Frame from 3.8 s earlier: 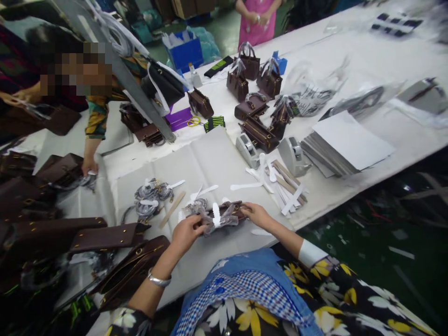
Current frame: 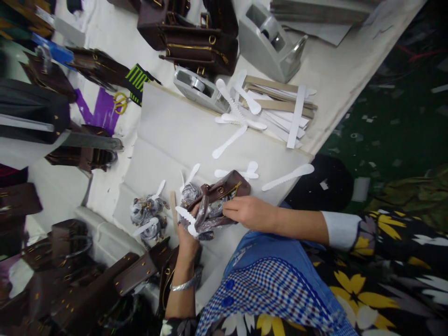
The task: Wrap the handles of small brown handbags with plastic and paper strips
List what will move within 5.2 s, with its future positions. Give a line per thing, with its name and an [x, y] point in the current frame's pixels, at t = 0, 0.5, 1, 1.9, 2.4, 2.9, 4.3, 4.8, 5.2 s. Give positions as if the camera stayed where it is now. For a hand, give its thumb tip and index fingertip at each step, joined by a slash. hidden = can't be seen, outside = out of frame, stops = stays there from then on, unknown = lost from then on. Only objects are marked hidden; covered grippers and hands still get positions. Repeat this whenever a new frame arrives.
small brown handbag: [218, 201] [216, 204] [214, 210] [190, 251] [191, 282] stops
plastic-wrapped bag strap: hidden hidden hidden [167, 241] outside outside outside outside outside
left hand: [203, 218]/[205, 207] [204, 223]/[205, 210] [202, 221]/[201, 211] [145, 272]/[149, 253] outside outside outside outside outside
right hand: [228, 216]/[226, 218] [223, 208]/[221, 212] [222, 213]/[226, 210] [138, 217]/[144, 226] outside outside outside outside outside

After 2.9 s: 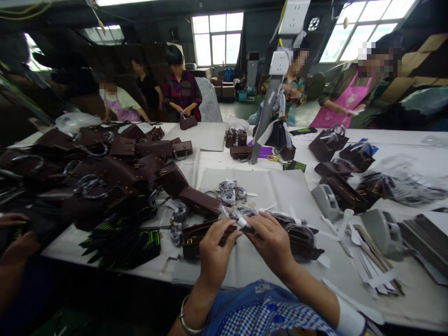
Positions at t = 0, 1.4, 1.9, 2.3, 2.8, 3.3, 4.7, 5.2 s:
plastic-wrapped bag strap: [240, 221] [195, 246] [193, 251] [180, 261] [209, 240] [186, 253] outside outside
left hand: [235, 234]/[234, 223] [190, 260]/[188, 247] [192, 266]/[189, 261] [176, 269]/[178, 266] outside [196, 275]/[196, 272] outside unknown
right hand: [247, 230]/[244, 223] [200, 268]/[196, 258] [201, 275]/[191, 268] [188, 276]/[181, 275] [215, 233]/[214, 234] [188, 249]/[189, 254] outside unknown

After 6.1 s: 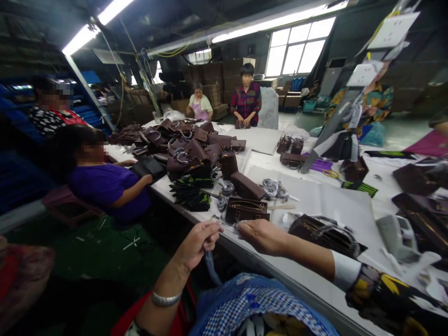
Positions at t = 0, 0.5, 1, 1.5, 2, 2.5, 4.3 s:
plastic-wrapped bag strap: [227, 230] [233, 229] [258, 204] [235, 228] [242, 243] [247, 240] [266, 240]
left hand: [221, 224]/[223, 232] [222, 222]/[225, 214] [247, 236]/[255, 243] [225, 219]/[225, 230] [235, 234]/[240, 226] [235, 229]/[240, 226] [258, 248]/[265, 254]
right hand: [240, 236]/[244, 238] [245, 233]/[251, 247] [268, 194]/[255, 182] [249, 236]/[253, 245] [254, 231]/[244, 247] [268, 237]/[252, 250] [285, 234]/[264, 241]

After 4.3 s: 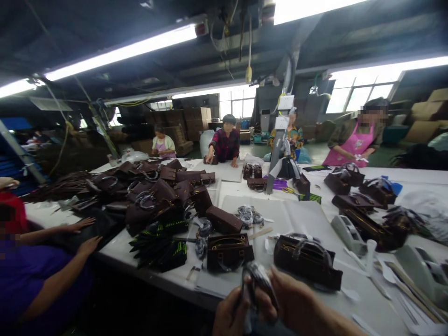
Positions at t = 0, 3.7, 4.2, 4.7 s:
plastic-wrapped bag strap: [256, 287] hidden hidden [250, 225]
stack of black and green cards: hidden [224, 157] [231, 172] [182, 190]
left hand: [251, 302]/[260, 306] [220, 170]/[220, 161] [225, 189]/[229, 184] [238, 194]/[240, 197]

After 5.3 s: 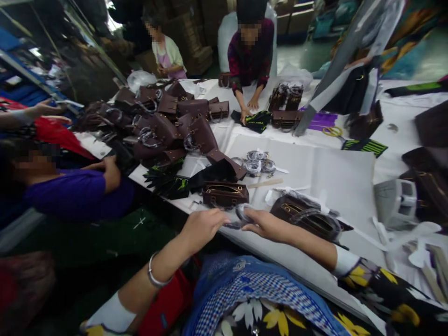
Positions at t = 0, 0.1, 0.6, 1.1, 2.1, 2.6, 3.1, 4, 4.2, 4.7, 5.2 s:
plastic-wrapped bag strap: [238, 218] [233, 232] [199, 282] [165, 332] outside [181, 326] [205, 305] [226, 322] outside outside [289, 287]
left hand: [227, 223]/[226, 226] [224, 235]/[220, 239] [176, 313]/[181, 293] outside/[157, 313] outside/[151, 322] [168, 293]/[202, 270] [191, 328]/[211, 330] [211, 321]/[211, 317] [210, 332]/[215, 302] [238, 323]/[247, 290] [286, 295]/[287, 276]
right hand: [244, 229]/[245, 224] [240, 247]/[239, 237] [210, 301]/[208, 275] outside/[177, 335] outside outside outside/[203, 297] outside/[220, 298] outside/[216, 318] outside/[243, 329] [303, 293]/[283, 267]

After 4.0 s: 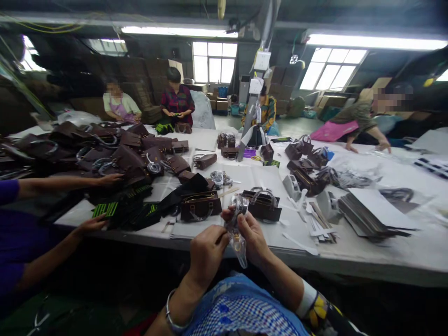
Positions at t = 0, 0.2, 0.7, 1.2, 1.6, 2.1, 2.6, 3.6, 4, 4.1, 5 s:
plastic-wrapped bag strap: [237, 220] [240, 225] [251, 229] [260, 215] [268, 192] [278, 202] [272, 209] [250, 210] [249, 205] [251, 204] [261, 196]
white paper strip: [300, 245] [300, 245] [300, 245] [300, 245] [300, 245] [300, 245] [300, 244] [266, 240] [265, 222] [267, 216] [266, 207]
left hand: [229, 233]/[226, 239] [230, 236]/[228, 220] [242, 236]/[241, 221] [260, 219]/[258, 214] [270, 198]/[265, 198] [277, 207]/[272, 207] [272, 212]/[268, 213] [250, 215]/[247, 214] [251, 208]/[248, 210] [252, 206]/[250, 207] [265, 199]/[257, 203]
right hand: [240, 217]/[231, 208] [244, 223]/[233, 212] [256, 233]/[246, 217] [266, 210]/[255, 209] [280, 196]/[275, 191] [283, 201]/[278, 203] [320, 241]/[323, 246] [271, 236]/[267, 230] [270, 219]/[268, 218] [273, 213]/[271, 208] [277, 198]/[274, 202]

